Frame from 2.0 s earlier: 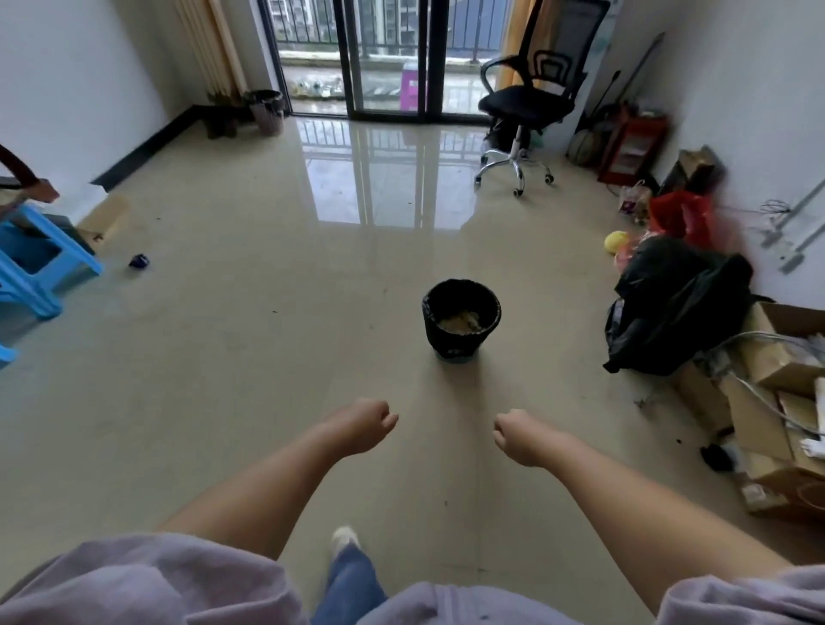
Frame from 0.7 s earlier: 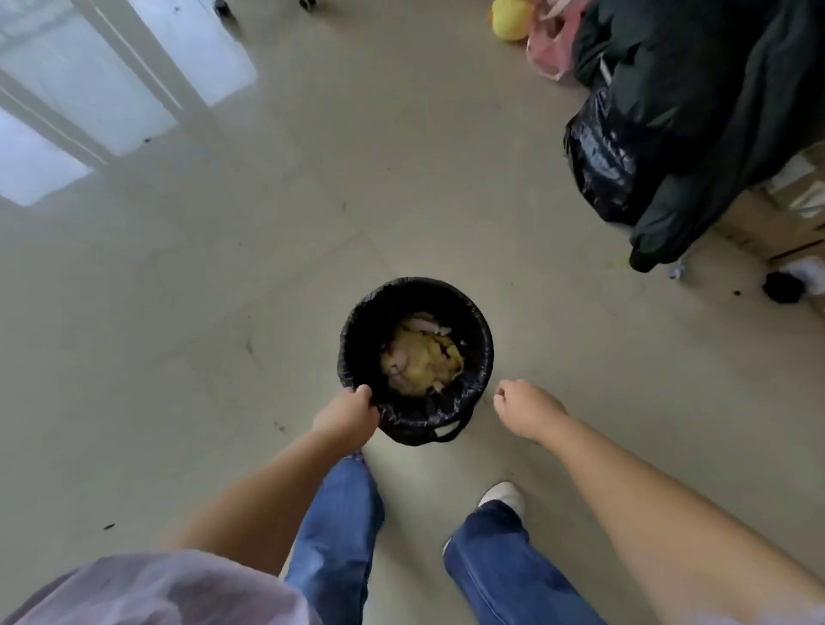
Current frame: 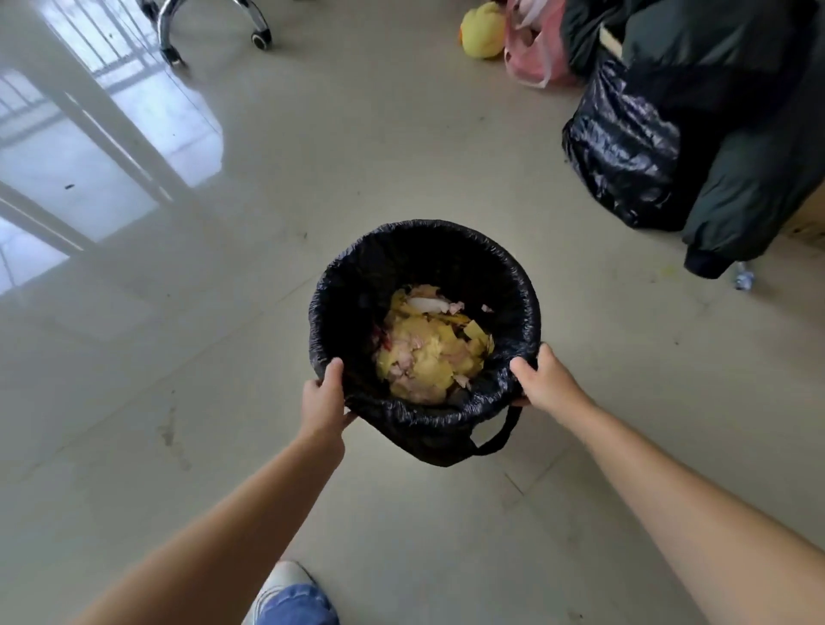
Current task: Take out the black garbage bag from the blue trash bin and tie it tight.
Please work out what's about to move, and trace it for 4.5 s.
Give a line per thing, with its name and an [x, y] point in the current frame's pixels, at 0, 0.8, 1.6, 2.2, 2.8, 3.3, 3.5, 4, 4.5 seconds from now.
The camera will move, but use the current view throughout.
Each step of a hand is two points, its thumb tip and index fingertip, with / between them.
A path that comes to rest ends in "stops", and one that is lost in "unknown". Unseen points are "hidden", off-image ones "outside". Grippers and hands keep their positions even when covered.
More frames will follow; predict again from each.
black garbage bag: [425, 338] [434, 321] [441, 307] [438, 324] [440, 329] [444, 326] [438, 350] [447, 354] [433, 371]
left hand: [341, 365]/[346, 371] [330, 302]/[349, 331] [330, 275]/[333, 263] [446, 315]/[459, 317] [369, 264]/[372, 265] [446, 351]/[478, 342] [434, 264]/[430, 273] [426, 303]/[453, 292] [453, 310]/[466, 308]
right hand: [514, 355]/[521, 358] [522, 336]/[508, 369] [533, 316]/[517, 282] [436, 354]/[435, 309] [517, 320]/[492, 311] [467, 319]/[449, 306] [465, 330]/[438, 319] [508, 308]/[497, 288] [462, 332]/[450, 317]

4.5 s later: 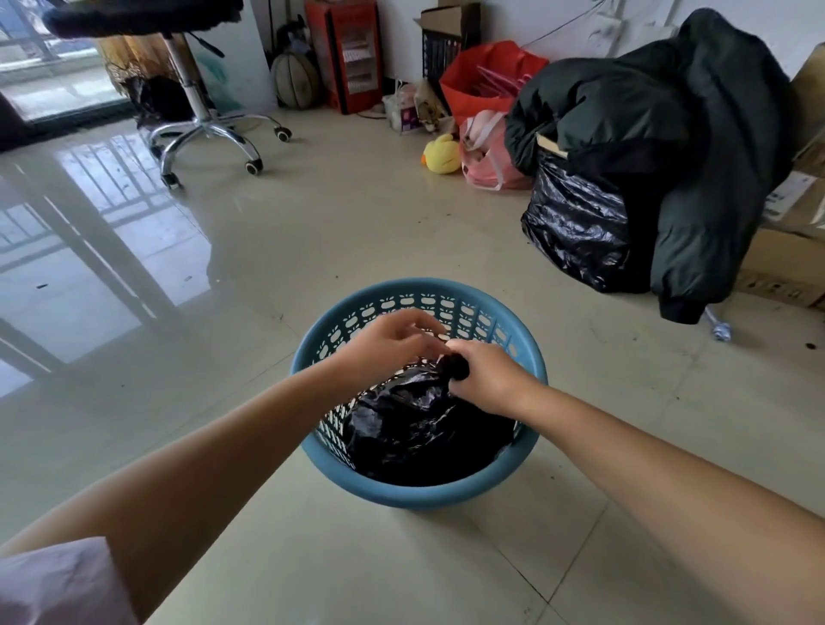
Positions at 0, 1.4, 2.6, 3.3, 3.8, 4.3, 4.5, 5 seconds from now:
black garbage bag: [419, 425] [484, 298] [484, 443] [488, 431] [492, 429] [491, 452] [468, 440] [452, 395]
blue plastic mesh trash bin: [419, 393] [361, 284] [373, 279] stops
left hand: [435, 345]/[449, 340] [359, 295]/[363, 311] [469, 332]/[464, 328] [444, 319]/[432, 315] [410, 288]/[429, 288] [507, 314]/[508, 262] [469, 310]/[500, 323] [394, 267]/[392, 252]
right hand: [448, 376]/[433, 361] [560, 203]/[538, 180] [504, 328]/[490, 342] [544, 271]/[524, 277] [595, 292]/[570, 277] [510, 282]/[511, 258] [484, 354]/[474, 322] [550, 298]/[543, 305]

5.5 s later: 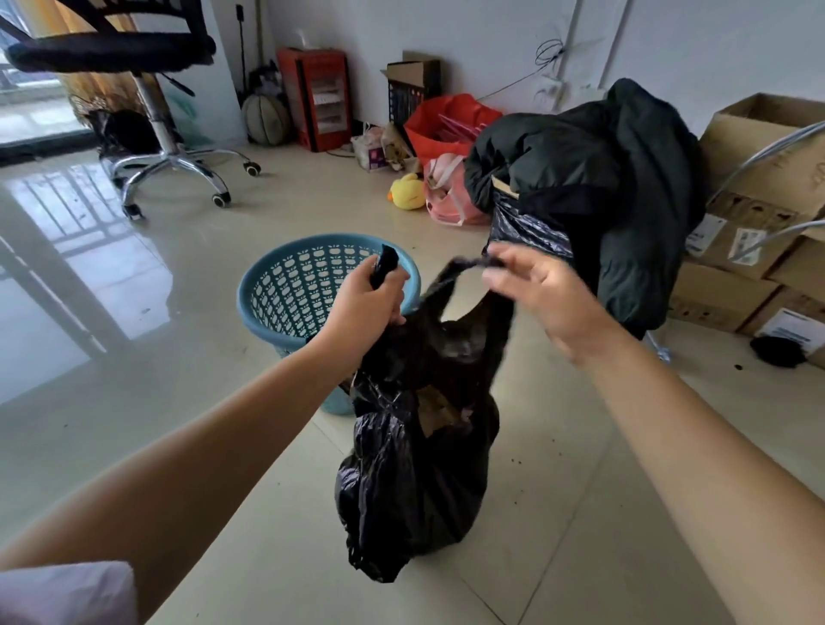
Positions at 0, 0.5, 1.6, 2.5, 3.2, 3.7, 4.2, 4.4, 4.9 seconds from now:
black garbage bag: [419, 438] [442, 457] [449, 460] [439, 471] [441, 476] [455, 495] [457, 501] [455, 491] [446, 484]
left hand: [400, 269]/[405, 280] [479, 282]/[502, 290] [438, 331]/[464, 386] [349, 395]/[337, 406] [358, 394]/[356, 404] [459, 404]/[480, 411] [457, 384]/[459, 394] [451, 390]/[447, 403] [437, 434]/[422, 448]
right hand: [479, 275]/[477, 267] [425, 350]/[436, 356] [470, 347]/[466, 331] [539, 378]/[539, 397] [542, 357]/[541, 369] [457, 346]/[447, 376] [454, 375]/[467, 389] [458, 387]/[468, 398] [448, 432]/[462, 444]

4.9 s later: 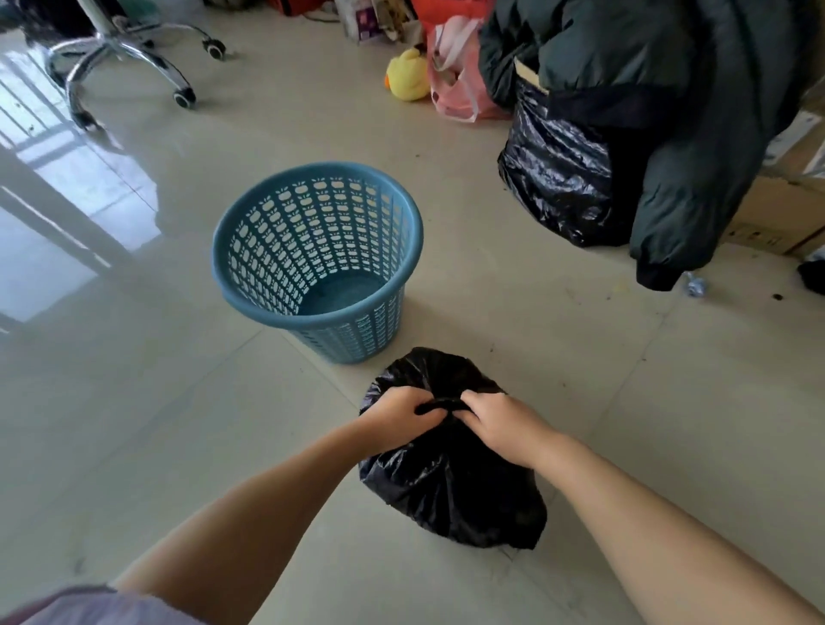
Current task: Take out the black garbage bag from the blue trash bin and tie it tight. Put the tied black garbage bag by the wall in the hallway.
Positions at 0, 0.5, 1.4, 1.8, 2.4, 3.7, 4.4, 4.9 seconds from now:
black garbage bag: [451, 461] outside hidden hidden hidden hidden hidden hidden
left hand: [443, 409]/[427, 425] [481, 393]/[448, 432] unknown
right hand: [454, 409]/[469, 418] [529, 379]/[565, 406] unknown

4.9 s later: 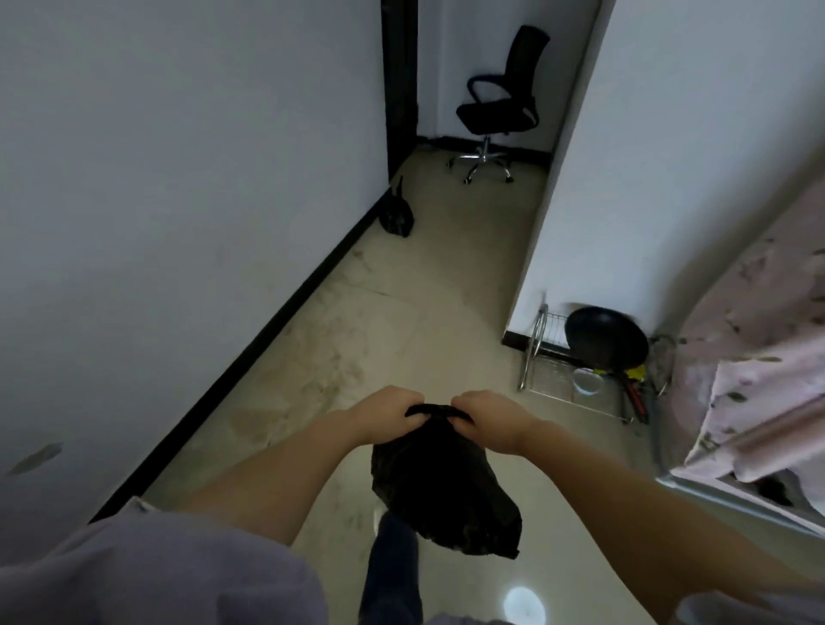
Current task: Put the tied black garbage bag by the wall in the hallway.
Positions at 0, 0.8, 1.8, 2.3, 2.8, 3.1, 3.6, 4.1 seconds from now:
black garbage bag: [442, 487] [447, 219] [399, 134] [388, 140] [375, 203] [375, 212] stops
left hand: [424, 413]/[412, 420] [435, 196]/[426, 204] [393, 124]/[391, 129] [373, 147]/[371, 151] [333, 180]/[334, 180] [335, 179]/[334, 180] [354, 150]/[352, 156] [350, 121]/[349, 125]
right hand: [450, 416]/[461, 419] [449, 191]/[454, 197] [401, 119]/[404, 122] [378, 143]/[383, 139] [375, 201]/[376, 205] [376, 211]/[378, 216] [375, 158]/[376, 163] [363, 119]/[364, 125]

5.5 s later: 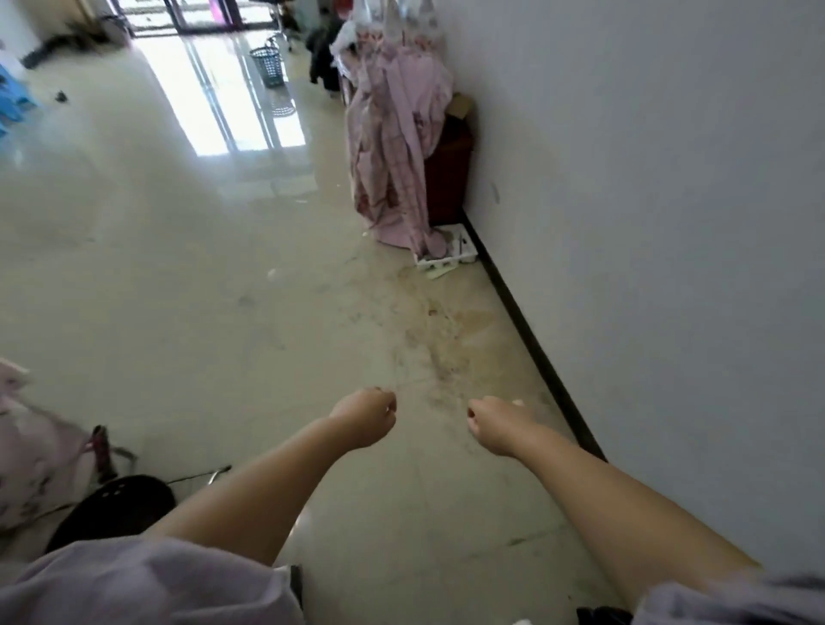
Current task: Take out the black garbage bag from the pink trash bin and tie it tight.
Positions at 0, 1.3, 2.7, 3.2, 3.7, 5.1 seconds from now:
left hand: [392, 407]/[393, 404] [204, 201]/[210, 208] [186, 72]/[190, 79] [189, 45]/[192, 52] [161, 32]/[164, 38] outside/[134, 5]
right hand: [471, 412]/[475, 419] [259, 190]/[268, 199] [218, 71]/[223, 79] [217, 42]/[221, 49] [186, 27]/[189, 33] outside/[156, 5]

